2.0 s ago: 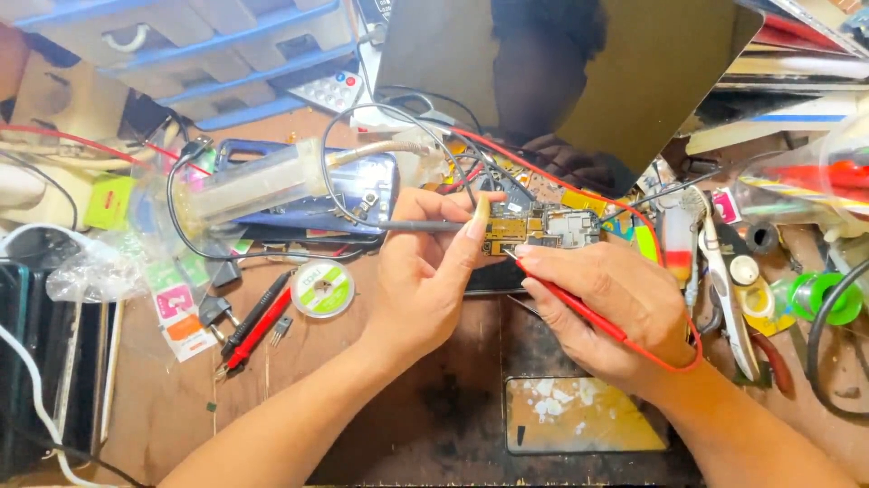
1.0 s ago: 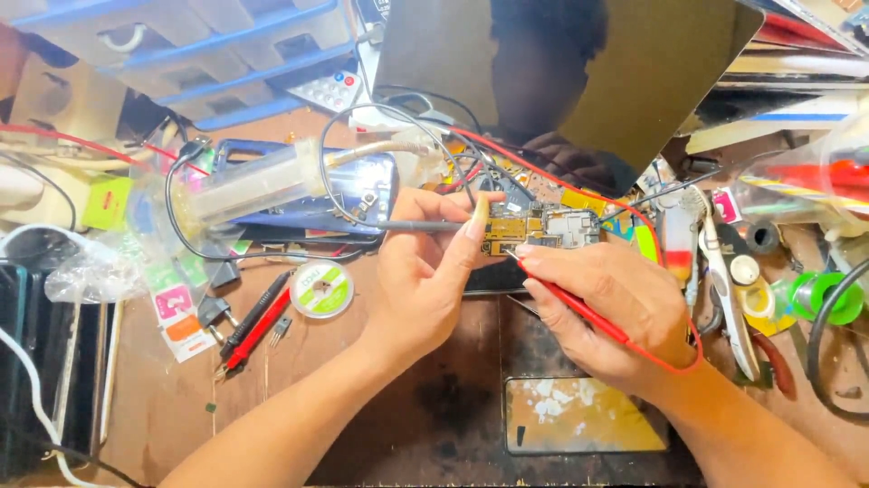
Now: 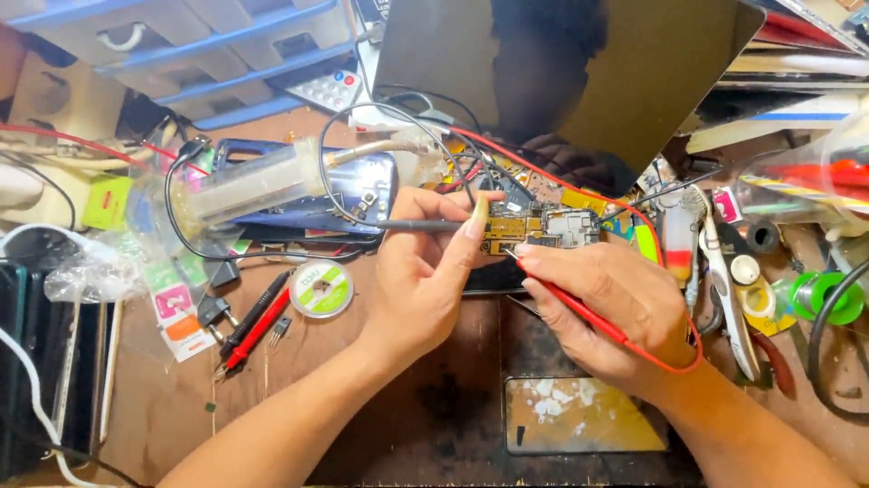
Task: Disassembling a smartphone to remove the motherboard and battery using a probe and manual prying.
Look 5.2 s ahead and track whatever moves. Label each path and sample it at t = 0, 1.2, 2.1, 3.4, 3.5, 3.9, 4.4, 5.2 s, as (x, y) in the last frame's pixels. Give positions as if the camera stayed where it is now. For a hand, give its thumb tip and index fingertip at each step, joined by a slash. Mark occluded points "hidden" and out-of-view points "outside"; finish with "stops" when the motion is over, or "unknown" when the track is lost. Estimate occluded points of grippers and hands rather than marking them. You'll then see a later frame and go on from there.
red multimeter probe: (574, 302) (577, 303) (584, 301) (580, 285) stops

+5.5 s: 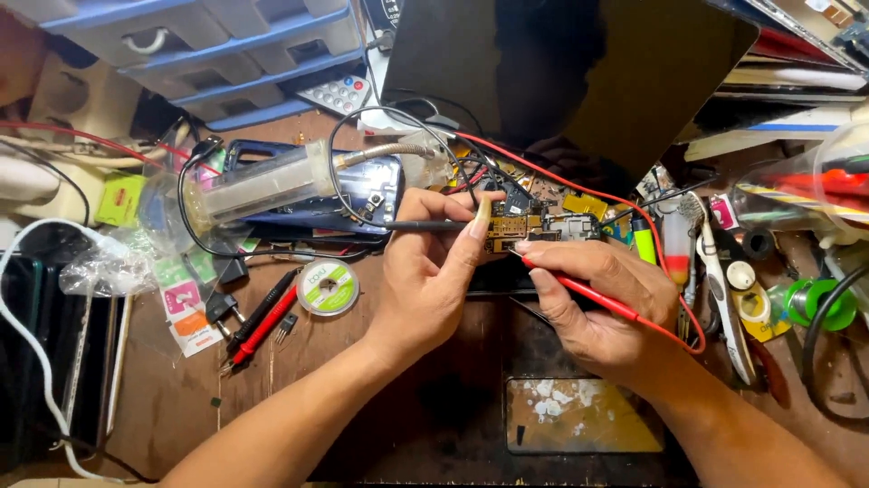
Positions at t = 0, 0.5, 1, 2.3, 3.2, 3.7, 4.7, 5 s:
red multimeter probe: (582, 289) (590, 287) (583, 288) (580, 287) (582, 286) (602, 282) (636, 257) (632, 258)
black multimeter probe: (425, 226) (425, 226) (426, 226) (426, 226) (425, 225) (424, 224) (404, 217) (408, 217)
smartphone motherboard: (534, 228) (532, 228) (531, 229) (532, 228) (533, 229) (535, 228) (510, 215) (513, 216)
left hand: (479, 222)/(466, 221) (477, 222)/(465, 221) (479, 222)/(466, 221) (479, 221)/(466, 222) (481, 222)/(468, 221) (477, 220)/(465, 221) (459, 207)/(442, 207) (462, 209)/(445, 209)
right hand: (537, 274)/(532, 256) (543, 270)/(540, 255) (538, 273)/(533, 255) (535, 272)/(531, 255) (537, 273)/(532, 255) (556, 265)/(550, 248) (588, 246)/(591, 229) (584, 243)/(585, 232)

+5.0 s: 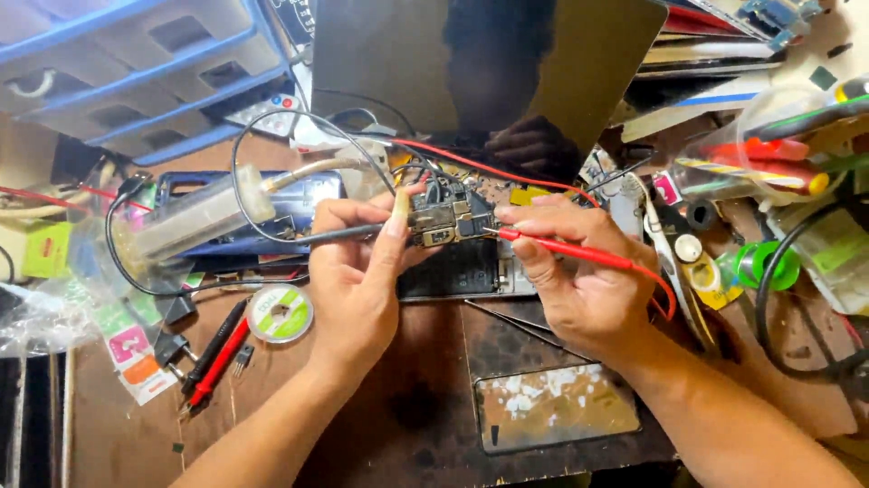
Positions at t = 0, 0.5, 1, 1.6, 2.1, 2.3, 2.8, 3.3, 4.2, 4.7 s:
right hand: (520, 240)/(520, 228) (524, 239)/(528, 231) (523, 238)/(524, 227) (520, 236)/(525, 228) (526, 234)/(528, 227) (533, 232)/(535, 225) stops

